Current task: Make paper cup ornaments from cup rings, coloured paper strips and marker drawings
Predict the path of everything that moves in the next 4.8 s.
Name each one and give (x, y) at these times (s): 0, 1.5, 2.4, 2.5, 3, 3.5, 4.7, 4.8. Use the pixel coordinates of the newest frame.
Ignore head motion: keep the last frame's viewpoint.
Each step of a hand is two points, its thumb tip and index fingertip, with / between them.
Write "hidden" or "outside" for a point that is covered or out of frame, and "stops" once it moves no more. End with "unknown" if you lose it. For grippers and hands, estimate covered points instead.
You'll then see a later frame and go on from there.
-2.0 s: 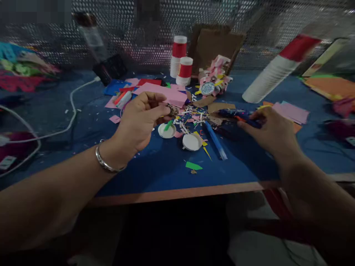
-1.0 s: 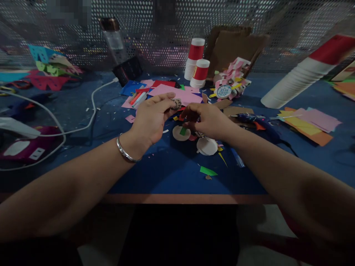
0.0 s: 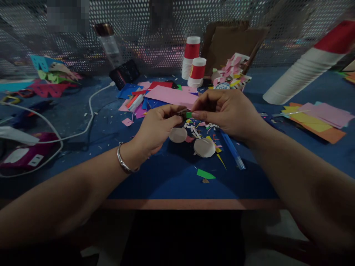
small brown cardboard piece: (182, 114) (185, 119) (188, 119) (188, 119) (187, 117) (183, 119) (187, 113) (188, 113)
green paper strip: (189, 115) (188, 119) (188, 118) (188, 118) (189, 118) (189, 108) (179, 105) (179, 106)
left hand: (184, 120)/(189, 110) (191, 123)/(187, 115) (193, 122)/(187, 118) (192, 123)/(187, 117) (191, 125)/(184, 115) (186, 118)/(180, 114) (191, 120)/(185, 108) (192, 121)/(187, 107)
right hand: (188, 118)/(194, 114) (188, 121)/(194, 118) (189, 124)/(192, 117) (189, 123)/(192, 116) (190, 123)/(190, 115) (190, 118)/(193, 101) (187, 120)/(192, 114) (188, 120)/(192, 115)

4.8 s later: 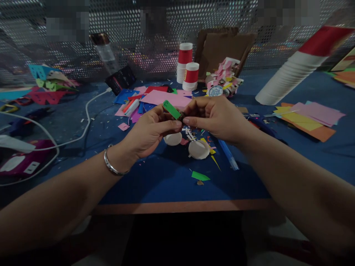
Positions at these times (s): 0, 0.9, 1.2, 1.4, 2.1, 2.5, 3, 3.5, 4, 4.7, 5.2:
dark blue glue gun: (258, 122) (258, 122) (258, 122) (251, 120) (244, 110) (241, 111) (240, 113) (240, 113) (241, 113) (242, 113) (262, 110)
small brown cardboard piece: (180, 117) (175, 113) (180, 117) (182, 118) (189, 125) (192, 129) (193, 129) (194, 129) (194, 129) (195, 129) (188, 120)
green paper strip: (171, 110) (164, 108) (168, 113) (169, 114) (177, 120) (181, 122) (184, 123) (184, 123) (183, 123) (183, 123) (174, 117)
left hand: (184, 125)/(179, 111) (181, 118)/(175, 109) (184, 123)/(178, 109) (186, 125)/(181, 111) (197, 135)/(190, 119) (201, 138)/(193, 122) (203, 139)/(196, 122) (206, 138)/(197, 123) (206, 140)/(196, 123) (209, 138)/(194, 123) (195, 129)/(185, 115)
right hand: (181, 123)/(185, 119) (187, 124)/(185, 121) (235, 120)/(237, 117) (249, 127)/(259, 121) (246, 125)/(258, 115) (243, 127)/(257, 122) (245, 128)/(257, 128) (247, 128)/(258, 131) (249, 126)/(259, 132) (245, 127)/(257, 132) (260, 121)/(277, 117)

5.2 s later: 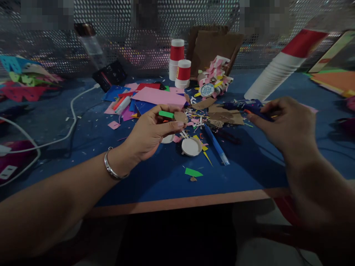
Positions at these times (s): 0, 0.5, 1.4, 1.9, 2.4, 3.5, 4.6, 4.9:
dark blue glue gun: (250, 107) (245, 117) stops
small brown cardboard piece: (180, 117) (180, 119) (179, 119) (178, 119) (179, 120) (180, 122) (185, 131) (184, 132)
green paper strip: (166, 115) (166, 116) (165, 116) (164, 116) (166, 117) (167, 119) (174, 126) (172, 129)
green paper strip: (194, 172) (194, 172) (188, 174) (188, 176) (189, 184) (200, 143) (191, 135) (191, 135)
left hand: (187, 126)/(177, 112) (186, 128)/(179, 113) (184, 128)/(177, 113) (182, 128)/(176, 112) (184, 129)/(179, 114) (186, 133)/(179, 116) (194, 143)/(187, 126) (194, 142)/(185, 127)
right hand: (249, 118)/(263, 114) (222, 137)/(225, 136) (190, 172)/(191, 172) (201, 194)/(189, 181) (197, 202)/(190, 183) (207, 141)/(204, 145) (187, 135)/(198, 138) (186, 137)/(196, 140)

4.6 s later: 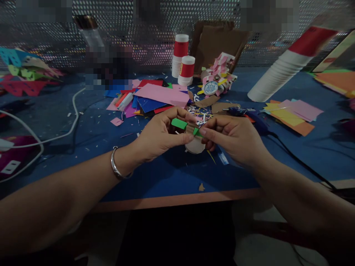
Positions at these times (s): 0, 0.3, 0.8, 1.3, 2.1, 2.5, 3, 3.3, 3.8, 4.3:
small brown cardboard piece: (190, 129) (189, 130) (187, 130) (189, 131) (206, 119) (204, 123) (200, 123) (202, 124) (199, 124) (196, 123)
green paper strip: (179, 123) (176, 126) (174, 127) (177, 128) (196, 111) (193, 115) (190, 116) (191, 117) (195, 121) (183, 113)
green paper strip: (196, 132) (196, 133) (194, 136) (194, 137) hidden hidden hidden hidden hidden (203, 131)
white paper cup base: (195, 146) (195, 146) (195, 146) (195, 146) (195, 143) (199, 132) (197, 131) (197, 131) (196, 125) (194, 121)
left hand: (199, 140)/(193, 123) (199, 140)/(190, 125) (196, 139)/(187, 127) (197, 143)/(190, 127) (198, 156)/(189, 133) (199, 144)/(190, 127) (199, 139)/(197, 128) (204, 140)/(194, 134) (209, 127)/(196, 131) (199, 123)/(187, 123)
right hand: (192, 133)/(202, 135) (191, 134)/(201, 138) (192, 138)/(198, 139) (194, 139)/(199, 144) (214, 126)/(213, 130) (213, 129)/(210, 131) (210, 129)/(206, 131) (208, 133)/(206, 134) (207, 134)/(204, 131) (205, 136)/(201, 127)

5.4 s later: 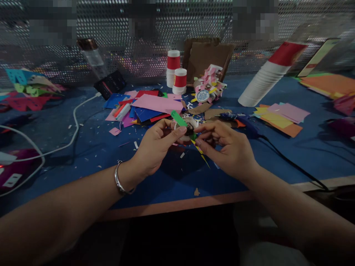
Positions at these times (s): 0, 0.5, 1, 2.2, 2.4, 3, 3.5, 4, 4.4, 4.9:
small brown cardboard piece: (189, 129) (188, 130) (157, 104) (158, 106) (159, 108) (160, 108) (164, 111) hidden hidden hidden
green paper strip: (179, 119) (177, 120) (144, 99) (145, 100) (147, 101) (148, 102) (152, 106) (168, 117) (171, 120) (171, 120)
green paper strip: (193, 138) (192, 138) (165, 111) (164, 113) (165, 114) (166, 115) (170, 116) hidden hidden hidden
white paper cup base: (187, 126) (187, 127) (156, 103) (157, 105) (158, 106) (159, 107) (161, 109) (172, 121) (174, 125) hidden
white paper cup base: hidden hidden (164, 140) (178, 138) (184, 137) (180, 135) (185, 128) (182, 120) stops
left hand: (193, 126)/(177, 129) (191, 129)/(176, 130) (157, 103)/(146, 109) (156, 106)/(146, 110) (158, 108)/(149, 111) (158, 108)/(149, 112) (165, 112)/(152, 114) (174, 125)/(171, 124) (180, 128)/(171, 128) (175, 125)/(176, 127)
right hand: (198, 141)/(194, 133) (197, 141)/(194, 130) (185, 143)/(182, 144) (183, 137)/(186, 138) (187, 131)/(188, 131) (178, 134)/(182, 132) (182, 130)/(183, 123) (182, 127)/(178, 109) (183, 128)/(179, 115) (183, 129)/(177, 117)

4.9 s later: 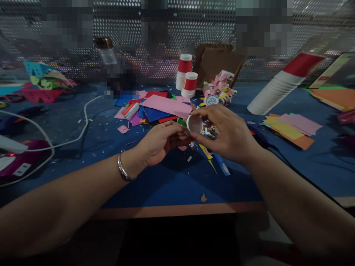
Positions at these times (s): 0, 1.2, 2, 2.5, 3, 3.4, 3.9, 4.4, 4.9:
green paper strip: (182, 122) (188, 128) (188, 132) (189, 131) (189, 130) (189, 130) (177, 132) hidden hidden
white paper cup base: (195, 124) (196, 129) (198, 133) (199, 133) (199, 132) (198, 132) (191, 132) (189, 127) (187, 124)
left hand: (185, 127)/(187, 130) (204, 144)/(185, 142) (201, 145)/(185, 142) (204, 148)/(186, 142) (203, 145)/(186, 140) (203, 146)/(188, 139) (198, 141)/(185, 130) (197, 141)/(184, 128) (199, 138)/(178, 130)
right hand: (194, 132)/(189, 119) (199, 141)/(186, 122) (199, 143)/(188, 127) (199, 144)/(188, 128) (200, 144)/(191, 126) (199, 144)/(191, 129) (193, 139)/(183, 127) (198, 133)/(187, 124) (198, 129)/(191, 123)

